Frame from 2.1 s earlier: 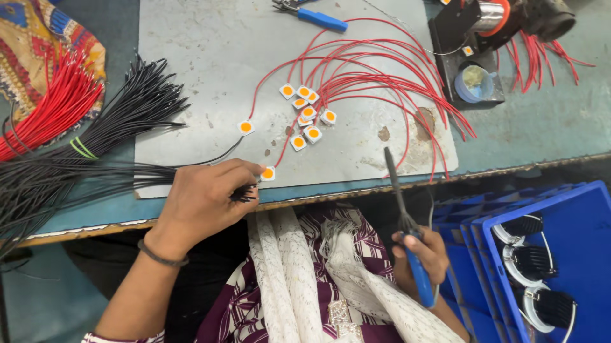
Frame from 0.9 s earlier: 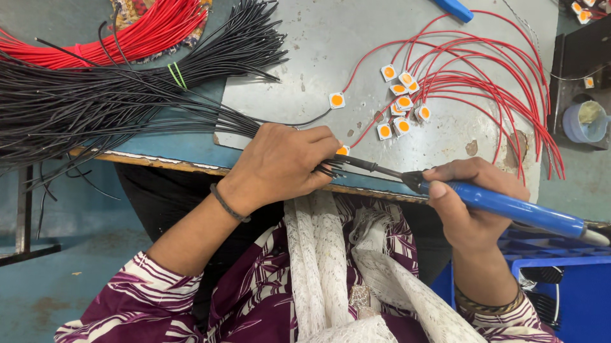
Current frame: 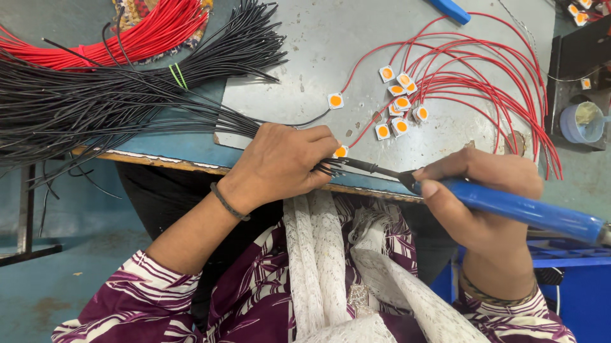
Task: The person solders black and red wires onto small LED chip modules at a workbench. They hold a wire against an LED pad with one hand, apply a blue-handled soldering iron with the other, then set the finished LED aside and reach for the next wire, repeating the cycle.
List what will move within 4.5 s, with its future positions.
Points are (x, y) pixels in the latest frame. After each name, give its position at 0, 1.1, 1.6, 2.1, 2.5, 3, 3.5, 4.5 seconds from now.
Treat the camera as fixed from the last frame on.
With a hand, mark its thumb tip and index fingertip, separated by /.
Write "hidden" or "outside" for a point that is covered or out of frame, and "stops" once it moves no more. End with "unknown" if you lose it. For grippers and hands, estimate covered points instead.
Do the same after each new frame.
blue-handled soldering iron: (449, 190) (467, 182) (427, 154) (430, 162) (435, 161) (477, 202) (521, 247) (454, 243)
small bunch of black wires: (221, 120) (252, 134) (211, 114) (216, 122) (217, 119) (217, 111) (226, 121) (234, 121)
LED chip module with red lead: (341, 152) (363, 164) (327, 144) (332, 152) (330, 149) (322, 140) (349, 148) (354, 153)
left hand: (329, 170)/(330, 152) (346, 180)/(347, 164) (312, 161)/(313, 145) (317, 171)/(318, 153) (314, 166)/(313, 151) (316, 153)/(318, 138) (331, 156)/(340, 143) (335, 171)/(338, 155)
right hand: (435, 183)/(436, 177) (442, 176)/(437, 168) (405, 150)/(403, 142) (407, 163)/(404, 155) (412, 159)/(408, 149) (492, 204)/(510, 193) (499, 253)/(526, 234) (429, 244)/(447, 239)

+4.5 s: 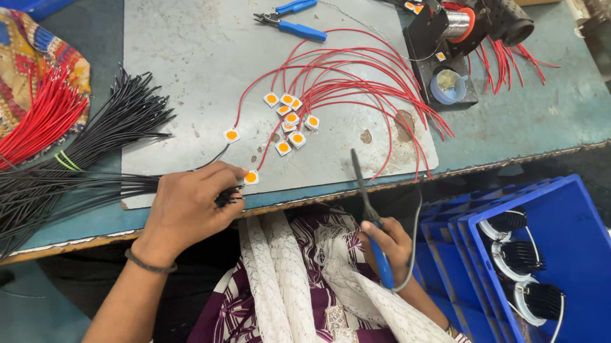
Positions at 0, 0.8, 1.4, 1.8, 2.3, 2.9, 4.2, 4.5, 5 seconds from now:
blue-handled soldering iron: (373, 224) (370, 185) (345, 169) (338, 180) (347, 170) (339, 169) (388, 192) (392, 225) (376, 229)
left hand: (239, 197)/(237, 184) (241, 202)/(239, 185) (240, 195)/(236, 180) (242, 193)/(237, 180) (243, 194)/(236, 182) (242, 195)/(232, 185) (232, 203)/(223, 189) (229, 197)/(223, 188) (230, 197)/(221, 192)
right hand: (358, 232)/(364, 222) (374, 177)/(371, 180) (325, 159)/(327, 165) (311, 176)/(314, 173) (321, 166)/(326, 164) (315, 164)/(318, 164) (391, 188)/(387, 183) (391, 237)/(392, 215) (359, 247)/(370, 234)

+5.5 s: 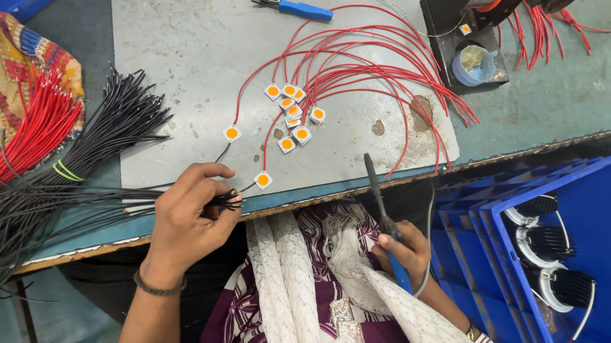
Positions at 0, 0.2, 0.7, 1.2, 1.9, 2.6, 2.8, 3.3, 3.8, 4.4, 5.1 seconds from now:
blue-handled soldering iron: (390, 229) (385, 227) (481, 209) (476, 190) (382, 161) (269, 146) (270, 146) (372, 146) (374, 170) (356, 171) (347, 171)
small bunch of black wires: (124, 200) (118, 204) (131, 207) (142, 210) (137, 208) (134, 202) (135, 200) (135, 199) (136, 202) (142, 205) (152, 205)
left hand: (233, 200)/(227, 194) (235, 198)/(225, 197) (243, 203)/(236, 199) (242, 209)/(234, 202) (253, 207)/(241, 198) (254, 199)/(242, 198) (252, 204)/(243, 189) (250, 196)/(242, 190) (256, 193)/(244, 196) (255, 191)/(245, 197) (262, 195)/(252, 191)
right hand: (370, 243)/(378, 233) (368, 243)/(376, 233) (509, 223)/(486, 203) (496, 183)/(485, 183) (392, 184)/(391, 161) (272, 174)/(259, 164) (274, 174)/(261, 162) (394, 162)/(393, 125) (349, 172)/(349, 164) (323, 178)/(326, 170) (318, 177)/(320, 167)

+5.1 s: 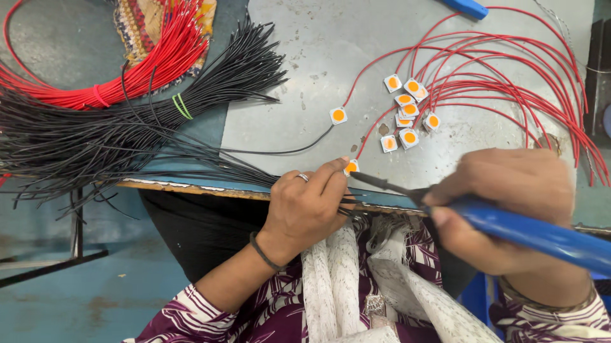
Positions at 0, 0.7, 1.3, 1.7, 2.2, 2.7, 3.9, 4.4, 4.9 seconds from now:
blue-handled soldering iron: (475, 215) (475, 205) (466, 204) (464, 211) (469, 209) (478, 206) (562, 257) (573, 271) (574, 271)
small bunch of black wires: (239, 170) (238, 170) (239, 170) (240, 170) (239, 170) (239, 169) (217, 181) (191, 160) (217, 80)
LED chip module with red lead: (351, 168) (352, 167) (351, 166) (351, 166) (351, 166) (350, 166) (359, 153) stops
left hand: (341, 192)/(335, 186) (334, 206)/(335, 184) (333, 199)/(331, 189) (331, 200)/(333, 187) (332, 198)/(336, 181) (333, 196)/(333, 185) (328, 169)/(323, 158) (306, 143)/(313, 146) outside/(235, 6)
right hand: (436, 209)/(440, 198) (456, 200)/(463, 186) (440, 203)/(445, 191) (432, 209)/(436, 198) (439, 206)/(443, 195) (454, 207)/(459, 189) (594, 258)/(577, 260) (604, 278)/(583, 269) outside/(586, 275)

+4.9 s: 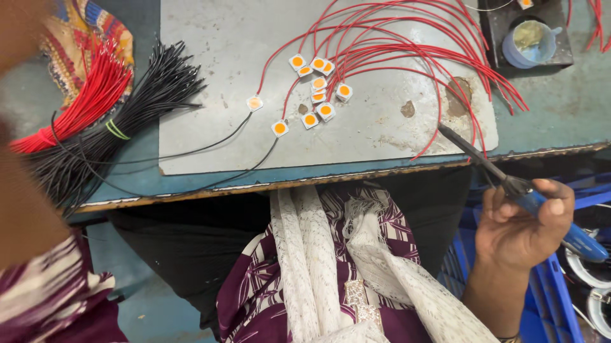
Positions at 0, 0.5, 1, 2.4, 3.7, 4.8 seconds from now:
blue-handled soldering iron: (523, 194) (509, 230) (446, 177) (468, 220) (479, 216) (477, 184)
small bunch of black wires: (162, 96) (179, 29) stops
left hand: (118, 11)/(116, 22) (309, 138)/(292, 94) (449, 208)/(454, 206) (496, 232)/(475, 247) (498, 234)/(487, 238) (511, 187)/(495, 189)
right hand: (561, 206)/(535, 195) (491, 249)/(530, 227) (434, 213)/(499, 208) (409, 272)/(419, 267) (419, 291)/(430, 285) (525, 267)/(563, 252)

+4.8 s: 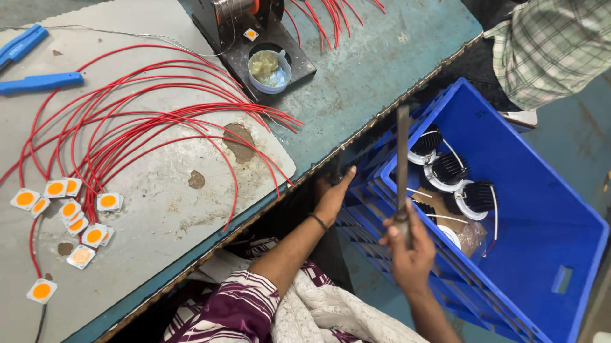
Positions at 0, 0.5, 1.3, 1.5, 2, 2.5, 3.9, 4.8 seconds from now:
flat metal file: (403, 176) (369, 168) (350, 154) (347, 148) (336, 137) (322, 124) (337, 155) (333, 152)
left hand: (356, 167)/(348, 172) (355, 178)/(342, 190) (353, 180)/(347, 184) (354, 181)/(347, 185) (352, 182)/(347, 185) (353, 182)/(345, 179) (349, 171)/(345, 167) (349, 165)/(344, 163)
right hand: (393, 229)/(408, 201) (387, 225)/(389, 194) (379, 218)/(374, 183) (368, 208)/(366, 172) (359, 198)/(357, 160) (353, 195)/(348, 159) (351, 212)/(353, 175) (352, 206)/(350, 169)

